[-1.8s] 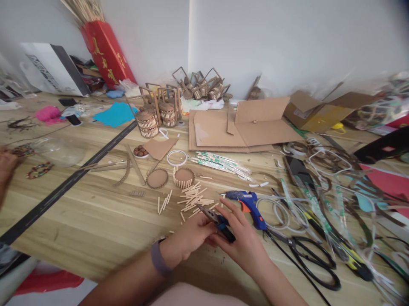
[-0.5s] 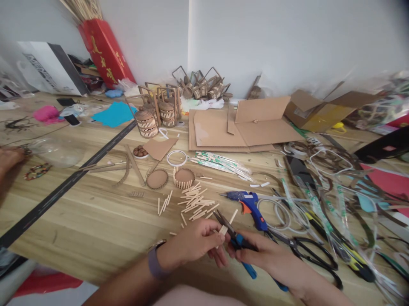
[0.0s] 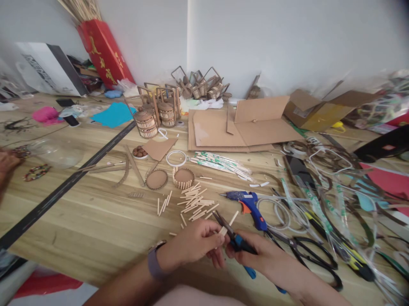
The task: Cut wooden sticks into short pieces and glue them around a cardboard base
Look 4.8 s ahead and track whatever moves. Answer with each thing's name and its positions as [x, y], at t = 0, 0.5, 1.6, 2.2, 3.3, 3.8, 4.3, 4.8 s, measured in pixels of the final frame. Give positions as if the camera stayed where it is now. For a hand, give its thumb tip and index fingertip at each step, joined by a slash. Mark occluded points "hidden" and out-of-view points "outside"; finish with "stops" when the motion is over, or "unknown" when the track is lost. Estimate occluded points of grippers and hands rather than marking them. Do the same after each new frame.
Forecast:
blue-handled pliers: [237, 241] [238, 241] [235, 233] [234, 218] [236, 225] [226, 224] [236, 222] [240, 245]
short wooden stick piece: [222, 231] [222, 232] [218, 223] [218, 226] [220, 225] [214, 218] [215, 218] [221, 229]
partly cut wooden stick: [231, 222] [233, 224] [228, 213] hidden [221, 233] [217, 223] [219, 219] [224, 230]
left hand: [235, 236]/[228, 250] [232, 237]/[228, 249] [227, 221]/[223, 237] [218, 228]/[218, 239] [226, 229]/[225, 242] [225, 219]/[227, 229] [228, 221]/[222, 237] [232, 235]/[228, 253]
right hand: [234, 253]/[229, 254] [230, 250]/[230, 252] [225, 242]/[223, 239] [228, 221]/[224, 213] [224, 227]/[223, 221] [216, 233]/[218, 216] [221, 234]/[223, 220] [235, 259]/[226, 250]

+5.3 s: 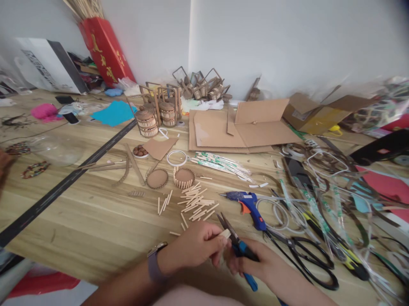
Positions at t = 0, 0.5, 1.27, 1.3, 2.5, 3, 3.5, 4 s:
blue-handled pliers: [241, 247] [242, 243] [250, 178] [248, 176] [265, 189] [263, 206] [233, 231] [242, 230]
clear chopstick wrapper with green print: hidden hidden hidden hidden [237, 166] [240, 175] [207, 199] [218, 207]
long wooden chopstick: hidden hidden hidden hidden [237, 166] [240, 175] [207, 199] [211, 195]
left hand: [230, 239]/[221, 259] [231, 237]/[222, 255] [207, 208]/[211, 205] [208, 209]/[212, 207] [238, 264]/[241, 276] [253, 242]/[253, 243] [198, 171]/[203, 181] [212, 191]/[215, 203]
right hand: [233, 264]/[231, 268] [226, 244]/[228, 259] [246, 181]/[246, 181] [246, 179]/[246, 179] [252, 188]/[253, 188] [250, 203]/[248, 202] [220, 231]/[227, 240] [227, 225]/[232, 236]

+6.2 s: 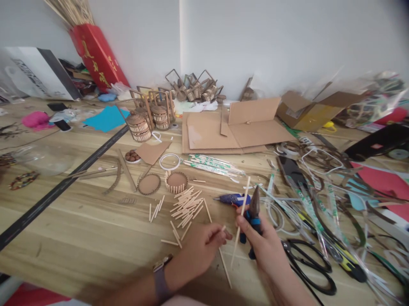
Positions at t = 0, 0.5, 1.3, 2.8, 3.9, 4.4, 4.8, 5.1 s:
blue-handled pliers: [254, 221] [250, 222] [230, 230] [236, 224] [233, 228] [228, 232] [226, 232] [223, 230]
short wooden stick piece: [223, 229] [225, 234] hidden [213, 215] [200, 210] [203, 216] [204, 218] [204, 219]
long wooden chopstick: [241, 218] [231, 211] [211, 199] [211, 195] [207, 184] [213, 189] [215, 192] [217, 193]
left hand: [229, 230]/[230, 244] [235, 237]/[232, 246] [223, 218]/[228, 225] [225, 215]/[225, 223] [208, 211]/[208, 220] [210, 218]/[211, 230] [212, 221]/[215, 232] [213, 222]/[217, 234]
right hand: [237, 214]/[236, 213] [235, 217]/[234, 208] [217, 235]/[217, 219] [219, 235]/[224, 216] [229, 235]/[225, 235] [225, 243]/[214, 230] [224, 239]/[213, 228] [224, 238]/[212, 227]

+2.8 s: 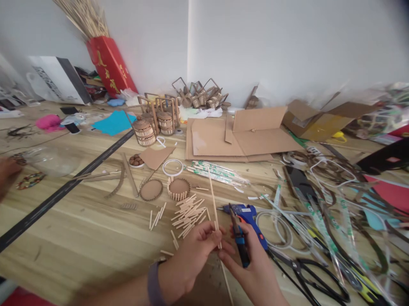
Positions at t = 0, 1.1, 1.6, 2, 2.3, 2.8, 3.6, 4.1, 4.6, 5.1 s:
blue-handled pliers: [240, 238] [237, 242] [231, 247] [230, 247] [227, 244] [226, 243] [224, 245] [227, 250] stops
short wooden stick piece: [216, 228] [203, 221] [205, 227] [206, 229] [206, 231] [209, 234] [210, 239] [210, 242] [211, 241] [211, 238]
long wooden chopstick: [214, 205] [210, 194] [217, 199] [219, 202] [220, 203] [224, 208] [227, 212] [228, 215] [232, 215] [233, 213]
left hand: [229, 229]/[228, 236] [210, 223]/[211, 232] [213, 231]/[214, 243] [215, 234]/[218, 247] [216, 235]/[220, 248] [217, 240]/[221, 256] [218, 245]/[221, 259] [219, 247]/[215, 267] [218, 247]/[214, 263] [214, 239]/[214, 258]
right hand: [222, 249]/[228, 228] [233, 251]/[228, 250] [228, 259]/[216, 244] [228, 255]/[215, 241] [227, 255]/[214, 240] [225, 249]/[213, 242] [220, 256]/[210, 246] [219, 263]/[215, 263] [220, 261]/[212, 254] [223, 262]/[217, 255]

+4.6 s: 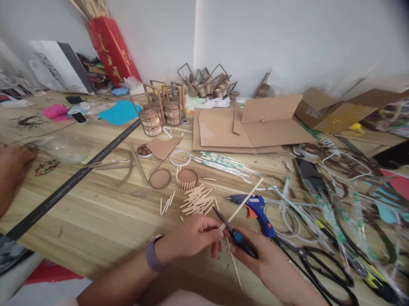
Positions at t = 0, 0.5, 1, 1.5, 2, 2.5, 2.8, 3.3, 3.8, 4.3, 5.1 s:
blue-handled pliers: [237, 237] [236, 235] [235, 234] [262, 222] [238, 226] [236, 220] [237, 233] [231, 235] [241, 233] [232, 230] [246, 235]
short wooden stick piece: [221, 228] [221, 224] [221, 224] [213, 204] hidden hidden hidden hidden hidden [216, 220] [215, 218]
long wooden chopstick: [242, 204] [243, 202] [244, 202] [232, 188] [254, 221] [265, 222] [243, 222] [246, 221] [219, 203] stops
left hand: [229, 233]/[224, 247] [225, 226]/[224, 243] [224, 226]/[221, 241] [215, 209]/[215, 222] unknown
right hand: [230, 245]/[221, 239] [233, 246]/[226, 240] [230, 243]/[221, 237] [248, 222]/[245, 213] [232, 226]/[231, 223] [235, 224]/[235, 226] [232, 232]/[223, 228] [230, 241]/[220, 212] [225, 230]/[229, 208] [221, 232]/[226, 207] [236, 239]/[233, 237]

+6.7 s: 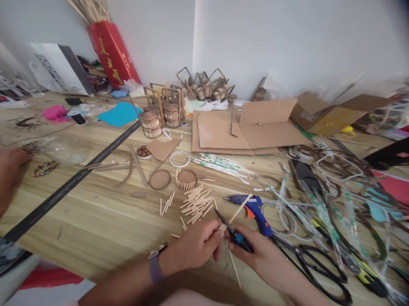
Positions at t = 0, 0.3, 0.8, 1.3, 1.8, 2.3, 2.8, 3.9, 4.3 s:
blue-handled pliers: [238, 237] [238, 238] [237, 237] [236, 236] [235, 233] [245, 224] [233, 227] [233, 237] [226, 229]
long wooden chopstick: [236, 212] [237, 213] [238, 213] [235, 212] [236, 209] [230, 217] [245, 222] [225, 214] [217, 211]
left hand: [226, 232]/[222, 245] [228, 229]/[226, 244] [228, 226]/[226, 241] [226, 226]/[227, 238] [226, 223]/[225, 237] [221, 227]/[221, 241] [209, 229]/[212, 235] [230, 234]/[226, 251] [225, 219]/[224, 223]
right hand: [227, 243]/[224, 242] [229, 246]/[226, 244] [226, 242]/[226, 245] [226, 243]/[223, 240] [224, 238]/[224, 239] [237, 222]/[233, 214] [229, 225]/[231, 228] [227, 236]/[218, 215] [217, 232]/[220, 207]

